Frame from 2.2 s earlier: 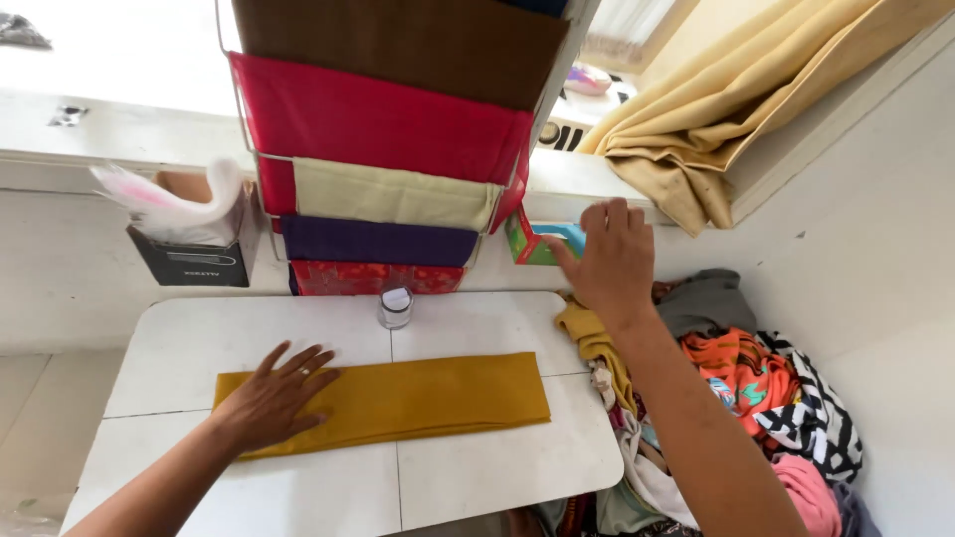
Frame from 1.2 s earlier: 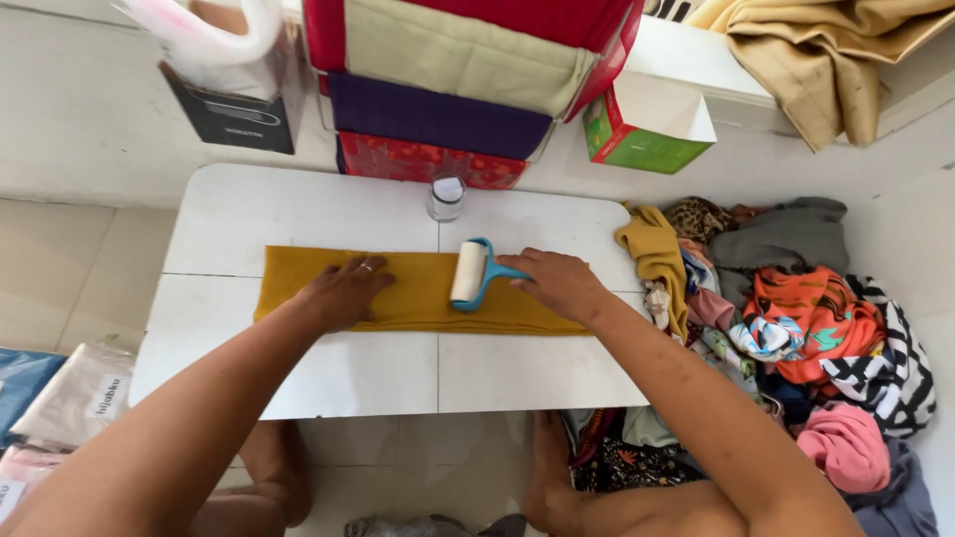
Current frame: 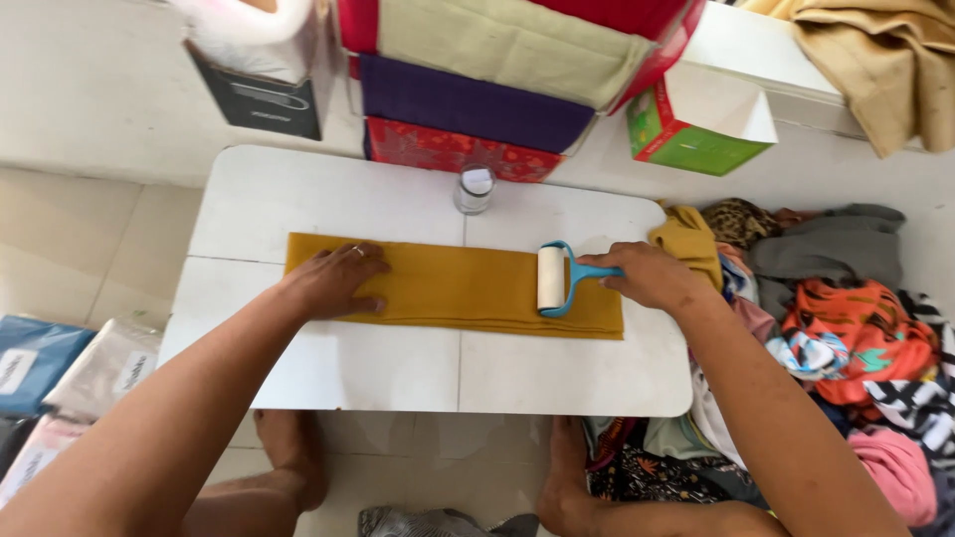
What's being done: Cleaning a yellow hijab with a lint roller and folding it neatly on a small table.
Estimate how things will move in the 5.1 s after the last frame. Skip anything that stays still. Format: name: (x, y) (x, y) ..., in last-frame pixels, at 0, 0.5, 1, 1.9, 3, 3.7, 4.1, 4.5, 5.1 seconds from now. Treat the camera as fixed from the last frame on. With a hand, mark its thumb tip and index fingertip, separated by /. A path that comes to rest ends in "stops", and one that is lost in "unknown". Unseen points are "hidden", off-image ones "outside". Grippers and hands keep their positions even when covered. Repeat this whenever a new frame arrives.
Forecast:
blue lint roller: (563, 277) (437, 258) (369, 250) (324, 252) (588, 303) (500, 294) (344, 297) (306, 292) (383, 253)
left hand: (374, 306)/(380, 271) (300, 298)/(297, 264) (282, 288)/(276, 253) (276, 257)/(298, 222) (303, 299)/(318, 263) (297, 302)/(306, 267) (269, 281)/(299, 258) (271, 275)/(297, 253) (262, 276)/(291, 257)
right hand: (607, 281)/(579, 261) (472, 258)/(453, 241) (394, 246)/(374, 230) (365, 254)/(339, 234) (623, 310)/(607, 294) (525, 295)/(515, 282) (366, 298)/(360, 283) (331, 295)/(321, 278) (403, 249)/(394, 238)

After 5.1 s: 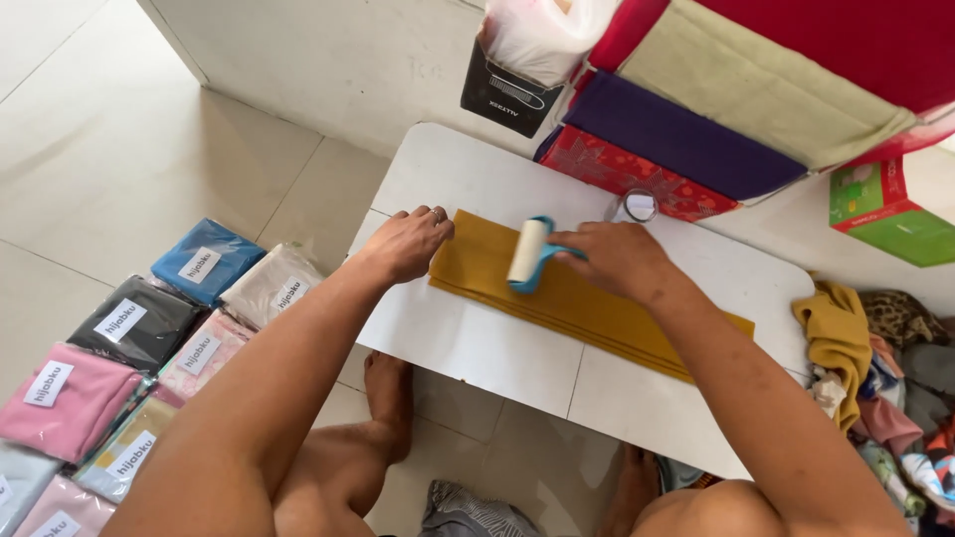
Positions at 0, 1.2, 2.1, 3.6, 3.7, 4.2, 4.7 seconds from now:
blue lint roller: (536, 254) (698, 332) (739, 341) (730, 351) (687, 328) (484, 290) (453, 278)
left hand: (417, 242)/(444, 232) (451, 283)/(465, 249) (481, 287)/(495, 262) (433, 287)/(442, 274) (434, 285)/(440, 274) (424, 248)/(436, 244) (419, 244)/(436, 232)
right hand: (559, 256)/(548, 243) (744, 352)/(719, 321) (758, 375)/(760, 351) (789, 382)/(754, 348) (741, 356)/(715, 323) (525, 308)/(501, 283) (498, 299)/(473, 270)

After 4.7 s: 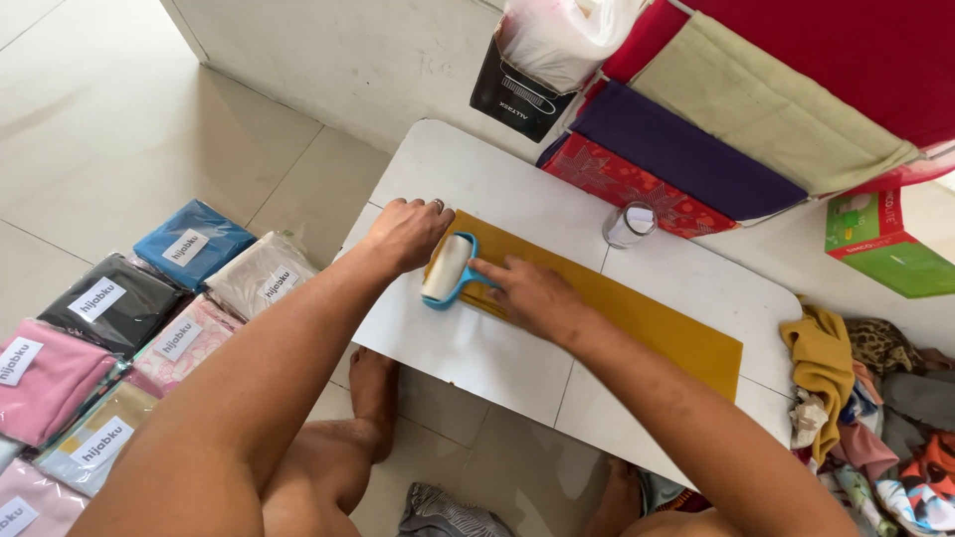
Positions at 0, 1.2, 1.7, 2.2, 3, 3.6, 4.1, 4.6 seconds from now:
blue lint roller: (454, 270) (490, 251) (512, 258) (708, 368) outside (932, 277) stops
folded mustard-yellow hijab: (591, 303) (591, 303) (591, 303) (591, 303) (591, 303) (591, 303) (591, 323) (647, 265)
left hand: (421, 235)/(437, 224) (429, 229)/(445, 219) (446, 260)/(457, 241) (442, 272)/(456, 251) (484, 246)/(511, 229) (495, 259)/(518, 242) (487, 262)/(501, 249) (490, 229)/(510, 224)
right hand: (498, 293)/(475, 262) (523, 256)/(505, 235) (560, 278)/(540, 256) (762, 394)/(743, 367) outside (777, 316)/(789, 286) (713, 373)/(714, 354) (783, 371)/(787, 356)

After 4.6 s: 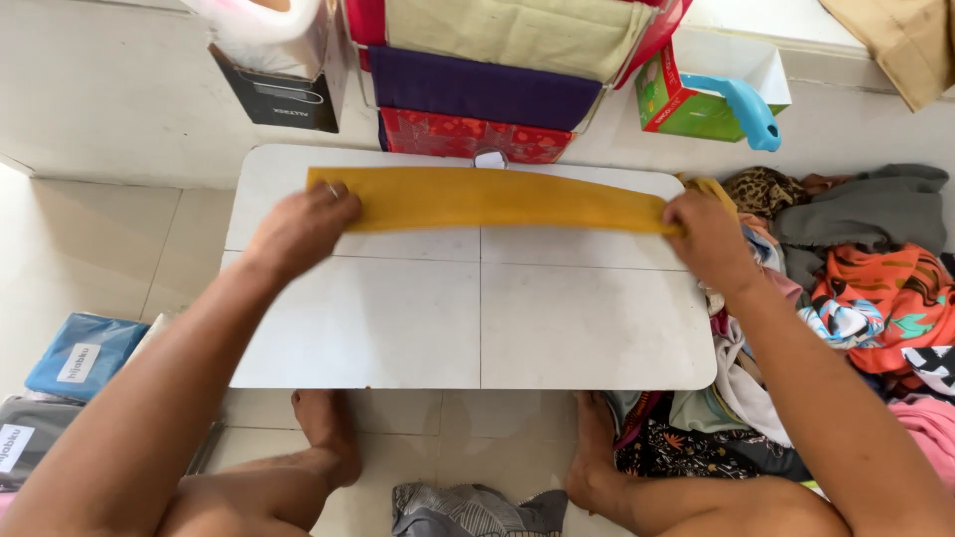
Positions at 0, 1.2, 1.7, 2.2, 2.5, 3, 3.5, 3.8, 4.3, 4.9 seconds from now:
blue lint roller: (736, 101) (736, 101) (715, 117) (613, 114) (517, 275) (531, 272) (496, 269) (503, 265) (626, 281) (642, 275)
folded mustard-yellow hijab: (492, 198) (465, 274) (463, 288) stops
left hand: (339, 224)/(355, 212) (333, 301)/(351, 257) (364, 270)/(373, 245) (385, 297)/(396, 268) (382, 300)/(395, 272) (385, 302)/(395, 273) (384, 301)/(396, 272) (383, 298)/(393, 272) (378, 301)/(387, 274) (366, 299)/(372, 282)
right hand: (665, 241)/(662, 226) (605, 310)/(609, 264) (711, 134)/(771, 85) (661, 171)/(663, 118) (551, 281)/(535, 263) (561, 268)/(544, 253) (537, 270)/(515, 251) (541, 270)/(523, 253) (667, 286)/(640, 266) (679, 285)/(672, 266)

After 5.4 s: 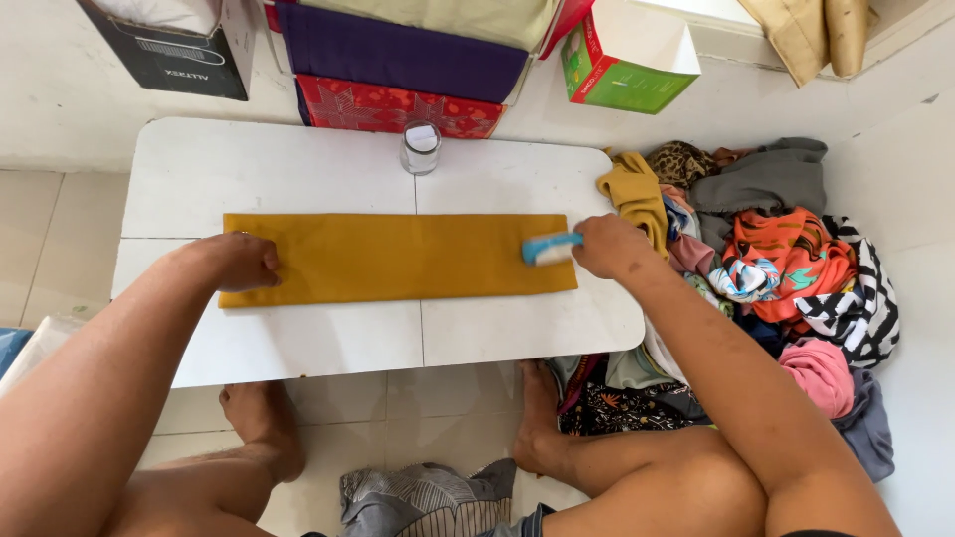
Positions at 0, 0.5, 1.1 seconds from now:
right hand: (579, 248)/(581, 239) (584, 248)/(593, 257) (565, 245)/(557, 227)

